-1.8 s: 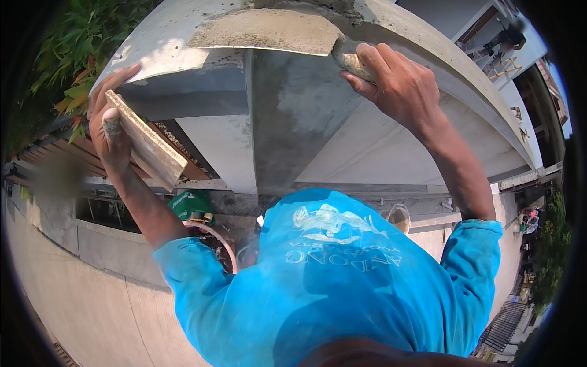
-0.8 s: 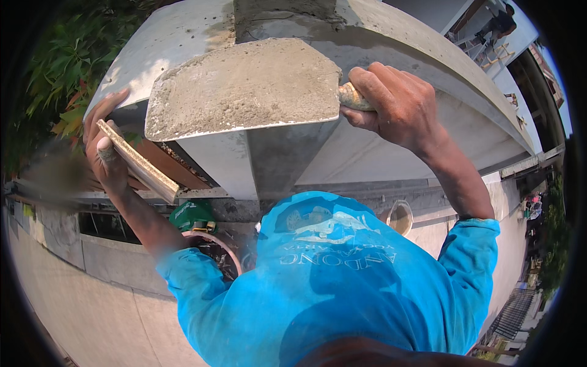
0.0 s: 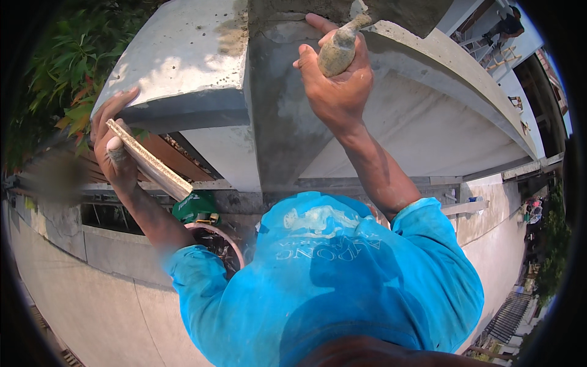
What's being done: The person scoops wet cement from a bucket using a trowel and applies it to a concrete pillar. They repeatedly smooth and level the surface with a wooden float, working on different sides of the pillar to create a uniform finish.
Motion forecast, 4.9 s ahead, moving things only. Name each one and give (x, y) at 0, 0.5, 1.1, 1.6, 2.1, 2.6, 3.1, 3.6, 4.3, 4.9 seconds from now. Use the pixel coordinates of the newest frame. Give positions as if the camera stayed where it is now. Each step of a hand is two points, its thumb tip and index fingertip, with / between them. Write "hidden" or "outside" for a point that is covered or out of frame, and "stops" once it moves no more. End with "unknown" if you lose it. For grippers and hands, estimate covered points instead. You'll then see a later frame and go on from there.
steel trowel with wooden handle: (367, 17) (382, 20) (399, 20) (335, 15) (306, 13) (320, 10) (328, 13) (310, 15) (317, 14) outside
left hand: (113, 138)/(132, 130) (110, 133)/(130, 97) (107, 133)/(130, 102) (107, 139)/(129, 108) (105, 136)/(130, 132) (104, 139)/(131, 131) (106, 144)/(128, 141) (106, 149)/(128, 139) (102, 144)/(126, 139) (106, 141)/(136, 112)
right hand: (305, 48)/(321, 42) (305, 48)/(330, 38) (312, 53)/(332, 47) (303, 18)/outside (282, 16)/outside (292, 17)/outside (304, 17)/outside (286, 13)/outside (287, 14)/outside (304, 25)/(344, 21)

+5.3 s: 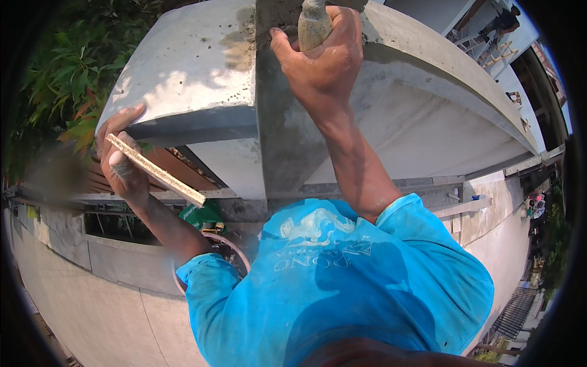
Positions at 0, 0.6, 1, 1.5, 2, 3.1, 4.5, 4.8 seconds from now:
steel trowel with wooden handle: (315, 13) (410, 15) (412, 114) (456, 150) (444, 142) (442, 141) (361, 175) (379, 190)
flat wooden float board: (156, 170) (156, 169) (159, 186) (382, 164) (386, 165) (391, 169) (253, 263) (246, 267)
left hand: (109, 159)/(132, 154) (109, 158)/(132, 154) (101, 185)/(133, 172) (377, 164)/(333, 131) (275, 66)/(264, 43) (299, 154)/(293, 127) (257, 277)/(244, 271) (261, 270)/(248, 266)
right hand: (291, 34)/(321, 13) (301, 53)/(323, 49) (331, 158)/(351, 149) (372, 176)/(392, 169) (394, 172)/(408, 166) (396, 173)/(409, 165) (374, 186)/(371, 177) (381, 195)/(380, 185)

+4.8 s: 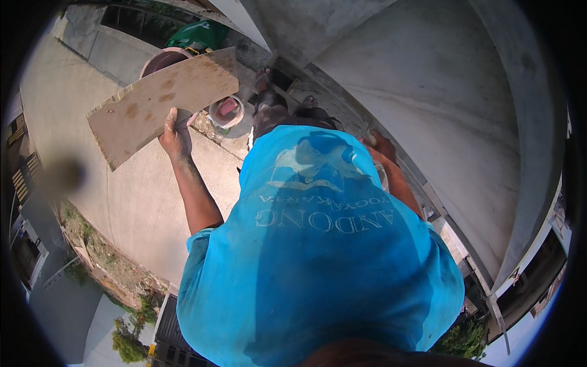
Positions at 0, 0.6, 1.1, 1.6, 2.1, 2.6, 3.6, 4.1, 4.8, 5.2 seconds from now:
steel trowel with wooden handle: (365, 136) (365, 121) (353, 121) (362, 120) (362, 118) (359, 119) (360, 117) (362, 117) (359, 116) (354, 116)
flat wooden float board: (163, 103) (131, 74) (149, 108) (192, 89) hidden hidden hidden hidden hidden hidden
left hand: (173, 113)/(169, 103) (123, 92)/(121, 66) (111, 106)/(122, 69) (180, 112)/(174, 87) unknown
right hand: (361, 142)/(371, 134) (350, 146)/(356, 142) (342, 144)/(345, 142) (353, 139)/(362, 133) (353, 137)/(363, 133) (348, 139)/(355, 133) (351, 135)/(357, 132) (352, 134)/(358, 132) (350, 134)/(356, 129) (345, 135)/(348, 131)

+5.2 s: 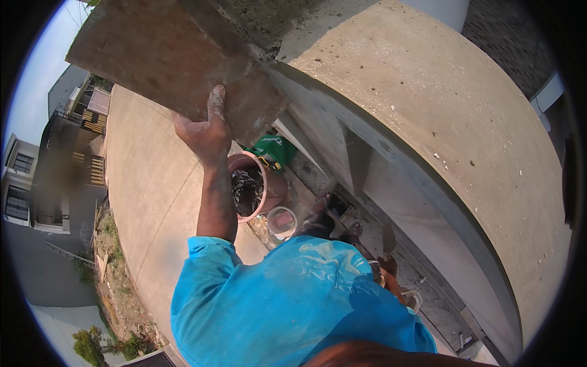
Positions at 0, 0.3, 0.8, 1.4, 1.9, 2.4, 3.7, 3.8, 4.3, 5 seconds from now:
steel trowel with wooden handle: (388, 242) (387, 244) (388, 245) (386, 244) (385, 244) (385, 250) (369, 284) (371, 282) (376, 282) (356, 266)
flat wooden float board: (179, 60) (179, 60) (181, 69) (175, 68) (177, 72) (174, 140) (366, 210) (366, 211) (366, 257) (365, 254)
left hand: (219, 89)/(188, 79) (223, 93)/(188, 82) (232, 104)/(196, 93) (224, 108)/(189, 99) (223, 109)/(186, 99) (193, 162)/(191, 145) (373, 210)/(374, 203) (376, 211)/(376, 205) (376, 257)/(375, 257) (373, 250)/(372, 254)
right hand: (377, 260)/(381, 256) (377, 262)/(381, 257) (378, 264)/(378, 257) (373, 261)/(378, 258) (375, 258)/(382, 255) (374, 263)/(373, 270) (362, 283)/(360, 284) (365, 283)/(364, 283) (368, 284)/(368, 285) (364, 266)/(364, 261)

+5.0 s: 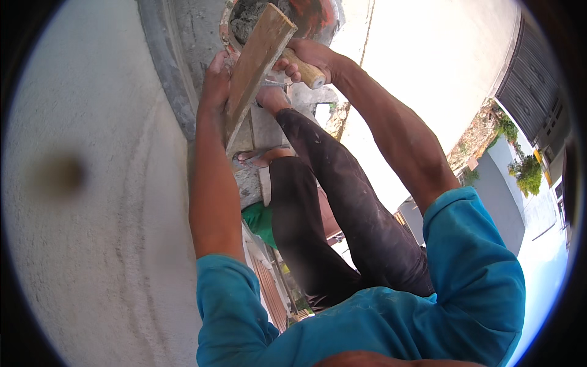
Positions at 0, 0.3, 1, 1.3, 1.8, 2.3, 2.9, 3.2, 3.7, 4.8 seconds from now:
steel trowel with wooden handle: (298, 64) (310, 42) (296, 7) (319, 12) (349, 37) outside (310, 4) outside (269, 1) outside
flat wooden float board: (255, 69) (255, 73) (266, 71) (273, 73) (273, 71) (275, 69) (274, 67) (275, 66) (274, 63) (197, 177)
left hand: (231, 69)/(238, 54) (234, 64)/(239, 57) (236, 55)/(237, 53) (234, 57)/(233, 53) (231, 55)/(231, 48) (228, 53)/(230, 47) (227, 51)/(227, 44) (232, 47)/(231, 40) (229, 46)/(228, 41) (185, 197)/(180, 184)
right hand: (281, 46)/(271, 57) (309, 32)/(300, 55) (310, 36)/(309, 30) (326, 34)/(332, 22) (327, 18)/(323, 31) (319, 25)/(322, 17) (317, 24)/(313, 13) (316, 12)/(314, 5) (323, 25)/(319, 12) (416, 41)/(422, 29)

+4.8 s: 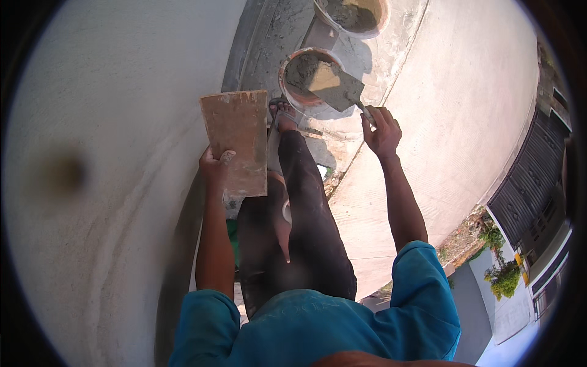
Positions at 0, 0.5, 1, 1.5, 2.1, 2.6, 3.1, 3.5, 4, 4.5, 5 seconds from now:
steel trowel with wooden handle: (338, 89) outside outside hidden outside outside outside hidden (349, 135) (327, 76) (336, 78)
flat wooden float board: (238, 142) (181, 224) (145, 286) (162, 305) outside outside (176, 327) (161, 296) (170, 267) (162, 264) (162, 263)
left hand: (229, 146)/(226, 143) (189, 254)/(174, 245) (177, 296)/(169, 288) (172, 308)/(162, 295) (198, 360)/(181, 347) (200, 355)/(184, 344) (198, 340)/(185, 326) (185, 303)/(173, 289) (175, 277)/(162, 267) (166, 270)/(154, 270) (165, 267)/(151, 270)
right hand: (363, 115)/(367, 109) outside outside outside outside outside outside outside (355, 164)/(360, 155) (330, 94)/(330, 90) (343, 88)/(348, 89)

